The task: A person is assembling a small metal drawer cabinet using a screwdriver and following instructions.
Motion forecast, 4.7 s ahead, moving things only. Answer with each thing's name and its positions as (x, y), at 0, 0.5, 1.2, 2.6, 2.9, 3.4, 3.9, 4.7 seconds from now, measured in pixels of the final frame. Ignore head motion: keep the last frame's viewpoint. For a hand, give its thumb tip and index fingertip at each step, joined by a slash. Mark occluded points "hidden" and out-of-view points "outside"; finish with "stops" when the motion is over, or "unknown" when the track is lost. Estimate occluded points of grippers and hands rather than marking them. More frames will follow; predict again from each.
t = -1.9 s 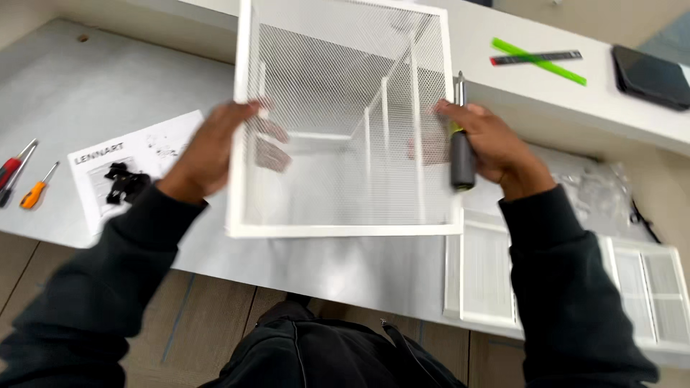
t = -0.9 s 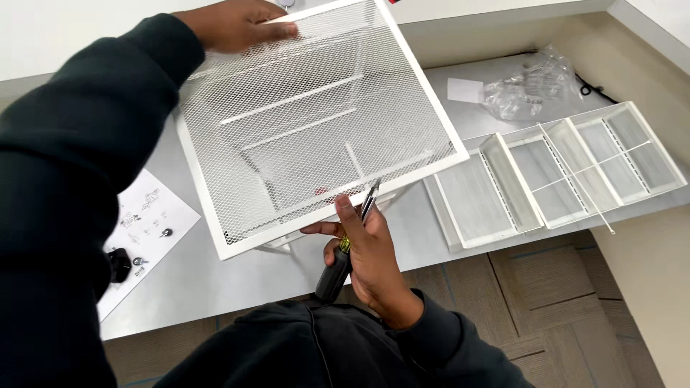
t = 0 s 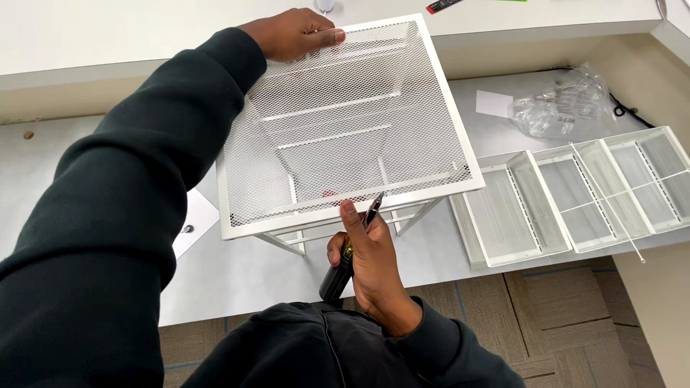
white metal cabinet frame with mesh top: (345, 135) (341, 135) (334, 140) (329, 132) (343, 139) stops
black and yellow screwdriver: (348, 250) (346, 247) (447, 243) (459, 234) (424, 277) (353, 324) (285, 319) (208, 267)
left hand: (345, 34)/(336, 49) (297, 48)/(302, 42) (193, 204)/(208, 183) (186, 232)/(225, 209) (212, 269)/(204, 248) (357, 367)/(356, 360) (307, 356)/(308, 353) (176, 223)/(174, 219)
right hand: (345, 204)/(351, 228) (345, 201)/(351, 231) (450, 201)/(453, 203) (462, 187)/(457, 182) (433, 229)/(428, 226) (342, 288)/(338, 287) (277, 333)/(272, 303) (194, 276)/(201, 264)

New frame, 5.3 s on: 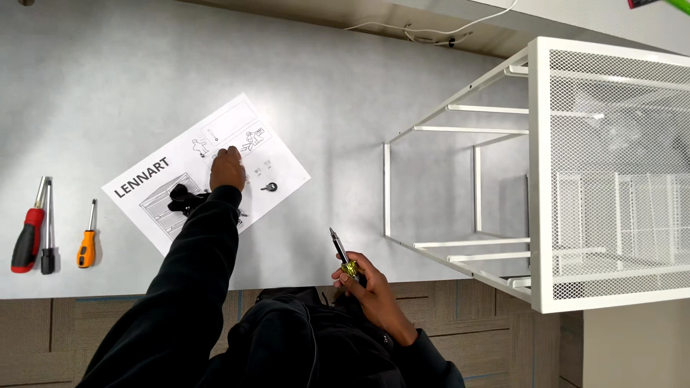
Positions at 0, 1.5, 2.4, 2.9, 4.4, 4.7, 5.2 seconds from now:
black and yellow screwdriver: (348, 266) (410, 299) (464, 357) (470, 374) (534, 386) outside outside
small metal screw: hidden (400, 263) (457, 316) (460, 309) (522, 289) (538, 307) (532, 306)
left hand: (237, 164)/(238, 157) (400, 258)/(401, 258) (462, 315)/(457, 305) (464, 310)/(459, 291) (525, 289)/(519, 280) (547, 306)/(541, 301) (537, 303)/(533, 298)
right hand: (340, 274)/(339, 259) (408, 296)/(398, 291) (467, 351)/(455, 311) (479, 353)/(469, 311) (559, 364)/(546, 309) (561, 370)/(548, 315) (564, 373)/(548, 317)

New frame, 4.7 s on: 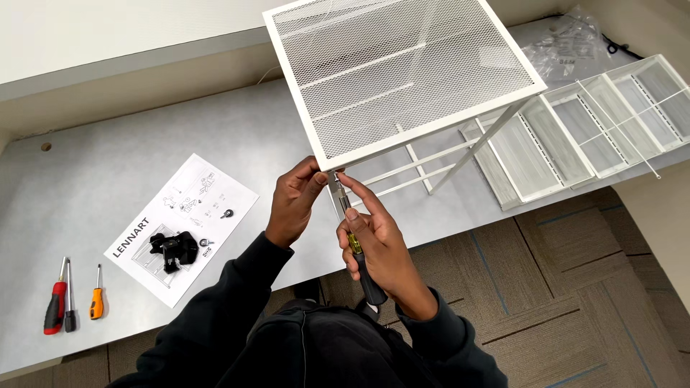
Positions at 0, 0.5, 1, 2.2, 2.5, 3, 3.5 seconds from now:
left hand: (328, 168)/(339, 173) (325, 171)/(338, 175) (331, 174)/(347, 175) (314, 169)/(339, 165) (322, 172)/(335, 161) (325, 174)/(333, 170) (336, 192)/(337, 164)
right hand: (352, 210)/(340, 177) (355, 212)/(342, 180) (351, 211)/(339, 180) (344, 209)/(335, 183) (343, 208)/(335, 183) (346, 208)/(340, 201) (347, 203)/(351, 202)

